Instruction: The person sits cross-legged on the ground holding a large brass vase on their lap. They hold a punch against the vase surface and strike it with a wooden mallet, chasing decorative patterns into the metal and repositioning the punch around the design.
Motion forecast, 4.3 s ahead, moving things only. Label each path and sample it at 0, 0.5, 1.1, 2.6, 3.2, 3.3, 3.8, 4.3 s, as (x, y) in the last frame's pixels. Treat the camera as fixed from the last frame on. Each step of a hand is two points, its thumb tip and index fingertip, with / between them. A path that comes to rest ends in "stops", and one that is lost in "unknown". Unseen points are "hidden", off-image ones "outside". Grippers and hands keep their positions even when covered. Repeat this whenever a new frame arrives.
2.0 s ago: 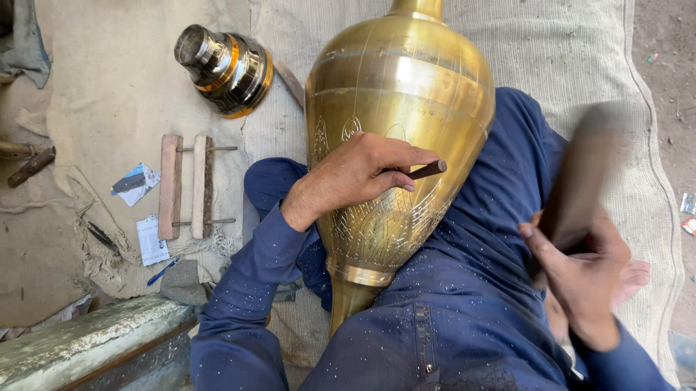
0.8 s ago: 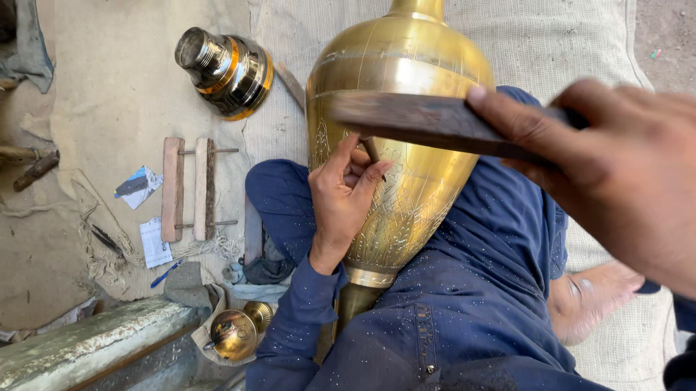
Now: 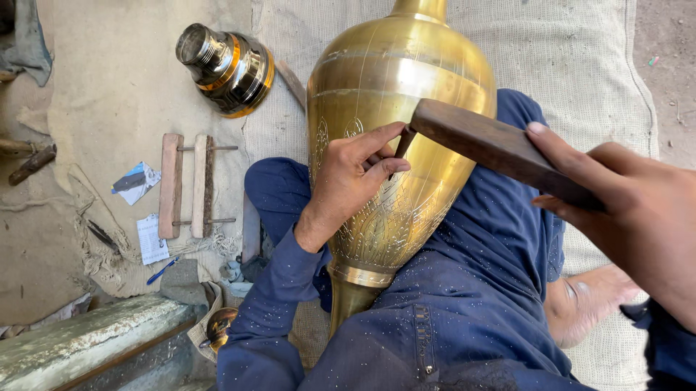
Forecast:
metal chasing punch: (402, 146) (426, 166) (343, 125) (367, 111) (389, 106) (391, 107) (403, 112) (412, 103)
flat wooden mallet: (520, 159) (549, 203) (501, 189) (442, 54) (520, 38) (519, 66) (553, 57) (535, 129)
left hand: (405, 164)/(405, 125) (418, 182)/(445, 149) (361, 126)/(337, 113) (386, 118)/(359, 89) (404, 118)/(385, 75) (405, 125)/(392, 77) (412, 131)/(407, 83) (414, 123)/(427, 73)
right hand: (537, 208)/(530, 134) (521, 240)/(561, 191) (485, 224)/(520, 172) (480, 76)/(431, 13) (532, 99)/(506, 13) (546, 108)/(519, 29) (544, 136)/(538, 53) (519, 166)/(547, 100)

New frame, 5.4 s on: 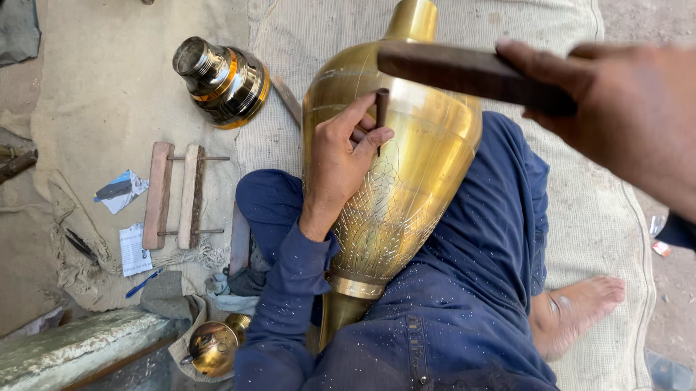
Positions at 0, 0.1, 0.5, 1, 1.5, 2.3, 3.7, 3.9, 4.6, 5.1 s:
metal chasing punch: (381, 117) (371, 118) (361, 145) (366, 136) (371, 127) (436, 143) (426, 129) (419, 123) (375, 127) (384, 128)
flat wooden mallet: (495, 80) (473, 44) (397, 92) (387, 113) (468, 45) (493, 195) (518, 167) (536, 148) (506, 118) (499, 105)
left hand: (391, 133)/(378, 95) (385, 132)/(368, 97) (368, 144)/(354, 143) (371, 145)/(355, 135) (390, 139)/(378, 120) (428, 157)/(458, 125) (421, 146)/(439, 108) (419, 143)/(429, 102) (392, 136)/(370, 107) (399, 136)/(375, 103)
right hand: (524, 118)/(504, 58) (507, 102)/(481, 29) (476, 112)/(384, 70) (437, 106)/(357, 46) (487, 114)/(447, 46) (472, 227)/(511, 178) (506, 195)/(534, 154) (521, 188)/(549, 136) (515, 152)/(504, 87) (519, 131)/(487, 57)

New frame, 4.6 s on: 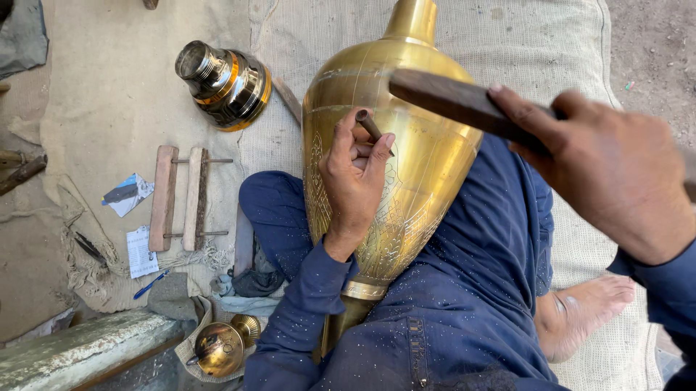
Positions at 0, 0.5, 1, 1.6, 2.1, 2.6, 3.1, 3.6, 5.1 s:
metal chasing punch: (373, 129) (382, 130) (413, 122) (438, 154) (436, 156) (437, 157) (434, 176) (433, 145) (435, 132)
flat wooden mallet: (505, 117) (496, 106) (549, 125) (511, 221) (547, 242) (534, 216) (554, 241) (592, 182) (572, 167)
left hand: (390, 138)/(367, 108) (397, 137)/(372, 104) (421, 141)/(421, 94) (425, 168)/(458, 143) (429, 166)/(458, 150) (432, 167)/(459, 147) (419, 173)/(446, 173) (423, 162)/(451, 135) (423, 148)/(457, 118)
right hand: (515, 152)/(502, 87) (517, 132)/(482, 57) (546, 171)/(562, 90) (491, 251)/(537, 210) (506, 254)/(562, 219) (501, 241)/(550, 203) (501, 241)/(557, 216) (510, 213)/(546, 185) (514, 190)/(556, 163)

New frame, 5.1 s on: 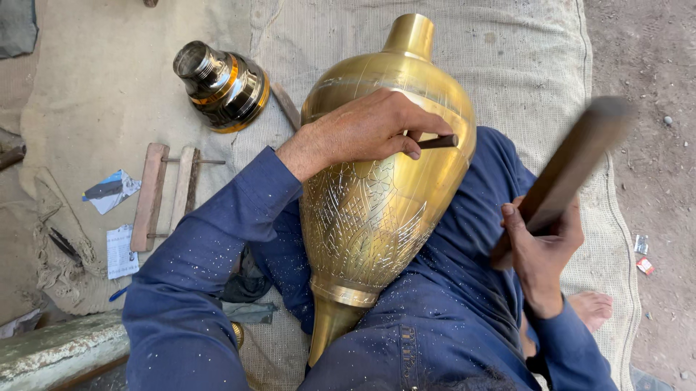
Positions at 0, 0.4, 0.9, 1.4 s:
metal chasing punch: (432, 143) (427, 130) (412, 116) (411, 115)
flat wooden mallet: (558, 185) (534, 156) (549, 115) (529, 126)
left hand: (420, 158)/(453, 132) (422, 146)/(448, 112) (411, 137)/(424, 98) (412, 134)/(422, 95)
right hand: (503, 203)/(543, 180) (501, 184)/(532, 149) (512, 178)/(542, 110) (518, 161)/(547, 91)

